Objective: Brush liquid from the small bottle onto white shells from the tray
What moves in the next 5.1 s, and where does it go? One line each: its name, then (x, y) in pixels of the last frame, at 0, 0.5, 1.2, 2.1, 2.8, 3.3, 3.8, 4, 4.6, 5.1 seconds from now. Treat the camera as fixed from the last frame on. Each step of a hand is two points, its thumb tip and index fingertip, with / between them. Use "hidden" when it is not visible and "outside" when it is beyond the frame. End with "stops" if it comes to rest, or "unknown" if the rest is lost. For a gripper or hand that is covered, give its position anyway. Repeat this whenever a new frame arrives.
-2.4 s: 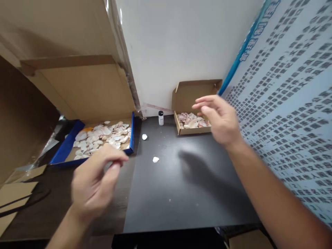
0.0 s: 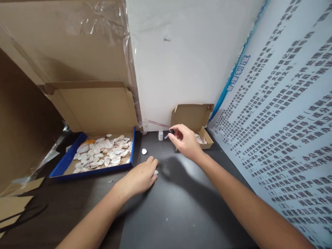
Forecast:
small white shell: (156, 172) (153, 172) (158, 164) (158, 165) (155, 165) hidden hidden hidden hidden hidden
black bottle cap with brush: (172, 131) (179, 153) (173, 162) (175, 159) (179, 154) (170, 123) (167, 124) stops
left hand: (157, 174)/(157, 172) (154, 174)/(151, 174) (164, 167)/(157, 168) (163, 167)/(157, 169) (158, 166)/(155, 170) (158, 146)/(156, 151) (160, 141)/(157, 139) (162, 139)/(158, 133) (165, 136)/(164, 136) (165, 135)/(165, 136)
right hand: (170, 135)/(170, 133) (179, 155)/(177, 152) (174, 166)/(171, 160) (176, 163)/(173, 158) (180, 157)/(177, 151) (169, 125)/(167, 123) (166, 127)/(164, 124) stops

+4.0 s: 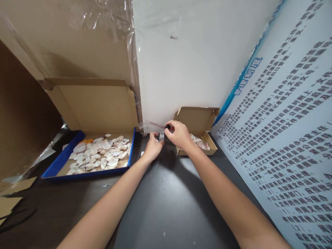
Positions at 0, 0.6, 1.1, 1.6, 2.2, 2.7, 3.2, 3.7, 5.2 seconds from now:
black bottle cap with brush: (168, 127) (168, 128) (169, 128) (169, 127) (168, 127) (168, 127) (166, 128) (168, 126) (179, 139)
left hand: (162, 142)/(159, 135) (166, 138)/(165, 139) (166, 138)/(166, 139) (166, 138)/(165, 140) (166, 139)/(166, 140) (167, 140)/(166, 139) (166, 140)/(166, 138) (166, 140)/(166, 138) (160, 156)/(160, 149)
right hand: (168, 130)/(165, 127) (168, 130)/(165, 128) (168, 130)/(166, 128) (168, 130)/(166, 128) (166, 128)/(168, 129) (165, 128)/(170, 129) (163, 129)/(168, 130) (164, 127)/(169, 129) (177, 139)/(180, 141)

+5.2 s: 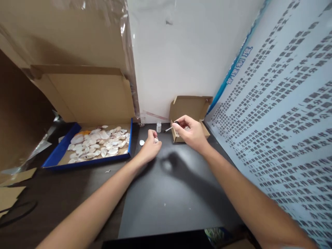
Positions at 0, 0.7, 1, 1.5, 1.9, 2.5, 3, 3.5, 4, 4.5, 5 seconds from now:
small white shell: (156, 140) (156, 152) (157, 154) (156, 154) (157, 152) (155, 148) (157, 150) stops
black bottle cap with brush: (176, 125) (171, 145) (172, 147) (169, 149) (170, 149) (172, 147) stops
left hand: (159, 143)/(158, 137) (160, 155)/(158, 152) (161, 157)/(158, 154) (161, 157)/(158, 153) (157, 152)/(157, 150) (157, 151)/(156, 150) (159, 151)/(158, 154) stops
right hand: (174, 126)/(177, 127) (170, 148)/(170, 146) (170, 150)/(169, 147) (169, 152)/(168, 148) (169, 151)/(168, 148) (171, 149)/(170, 146) stops

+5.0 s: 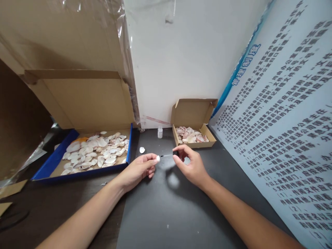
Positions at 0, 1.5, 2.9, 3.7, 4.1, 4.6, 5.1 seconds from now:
left hand: (161, 159)/(159, 162) (156, 155)/(154, 155) (158, 157)/(157, 159) (160, 160)/(159, 163) stops

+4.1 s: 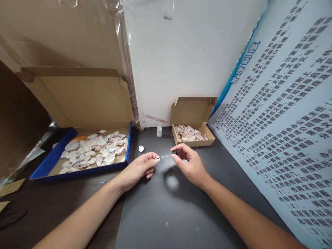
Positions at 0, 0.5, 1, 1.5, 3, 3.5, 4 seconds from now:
black bottle cap with brush: (174, 153) (176, 152) (176, 151) (176, 151) (174, 154) (177, 153) (186, 153)
right hand: (173, 156)/(171, 152) (173, 154)/(172, 151) (173, 154)/(173, 151) (174, 154)/(173, 151) (172, 157)/(171, 154) (176, 157)/(178, 150) (186, 155)/(183, 150)

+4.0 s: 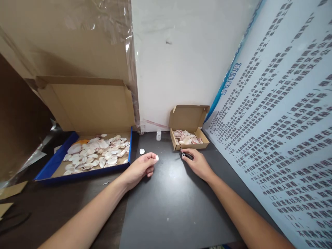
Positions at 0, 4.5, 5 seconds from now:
small white shell: (157, 158) hidden (135, 226)
right hand: (183, 157)/(181, 152) outside unknown

